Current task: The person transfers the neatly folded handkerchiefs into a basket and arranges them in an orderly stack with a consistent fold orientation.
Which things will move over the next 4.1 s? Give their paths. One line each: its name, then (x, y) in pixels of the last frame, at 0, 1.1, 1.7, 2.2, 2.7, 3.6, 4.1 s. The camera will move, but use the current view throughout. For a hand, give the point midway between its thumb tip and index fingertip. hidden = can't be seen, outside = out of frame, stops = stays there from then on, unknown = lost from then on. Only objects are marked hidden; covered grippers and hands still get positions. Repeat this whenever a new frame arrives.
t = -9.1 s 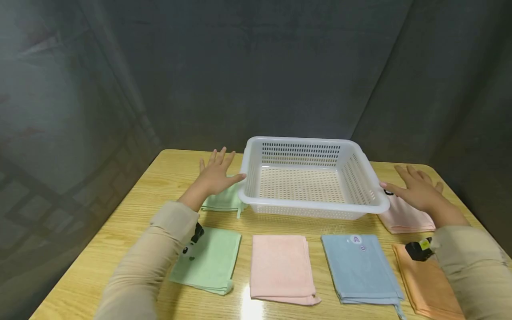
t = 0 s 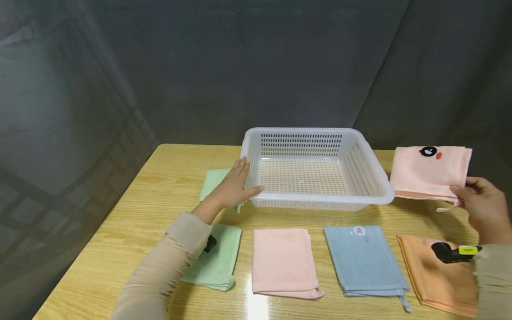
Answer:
pink handkerchief with cartoon eye: (430, 173) (443, 161) (444, 151) (434, 153) (425, 154) (414, 147) (400, 147)
right hand: (465, 184) (480, 173) (480, 168) unknown

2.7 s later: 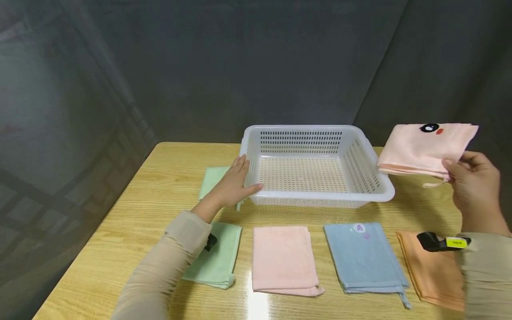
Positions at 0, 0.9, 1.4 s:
pink handkerchief with cartoon eye: (425, 150) (414, 144) (400, 144)
right hand: (458, 159) (445, 146) (435, 150)

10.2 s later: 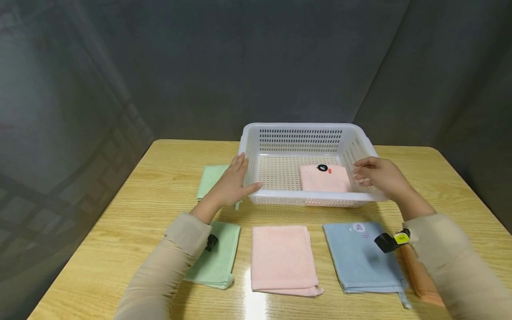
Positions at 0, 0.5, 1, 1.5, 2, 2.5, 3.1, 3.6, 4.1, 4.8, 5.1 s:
right hand: (360, 166) (371, 165) (374, 176) (377, 188) (381, 204) (381, 215) (380, 221) (382, 221) (383, 223) (377, 227) (379, 231)

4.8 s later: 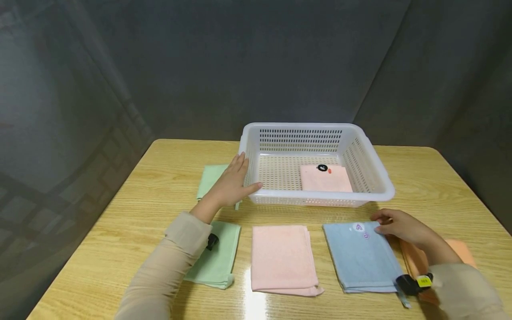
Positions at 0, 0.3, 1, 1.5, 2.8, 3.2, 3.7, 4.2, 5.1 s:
blue folded handkerchief: (362, 256) (363, 256) (364, 256) (366, 255) (366, 239) (366, 234) (368, 221) (368, 205) (367, 170)
right hand: (377, 227) (378, 231) (382, 226) (387, 223) (395, 211) (397, 205) (401, 191) (406, 176) (410, 148)

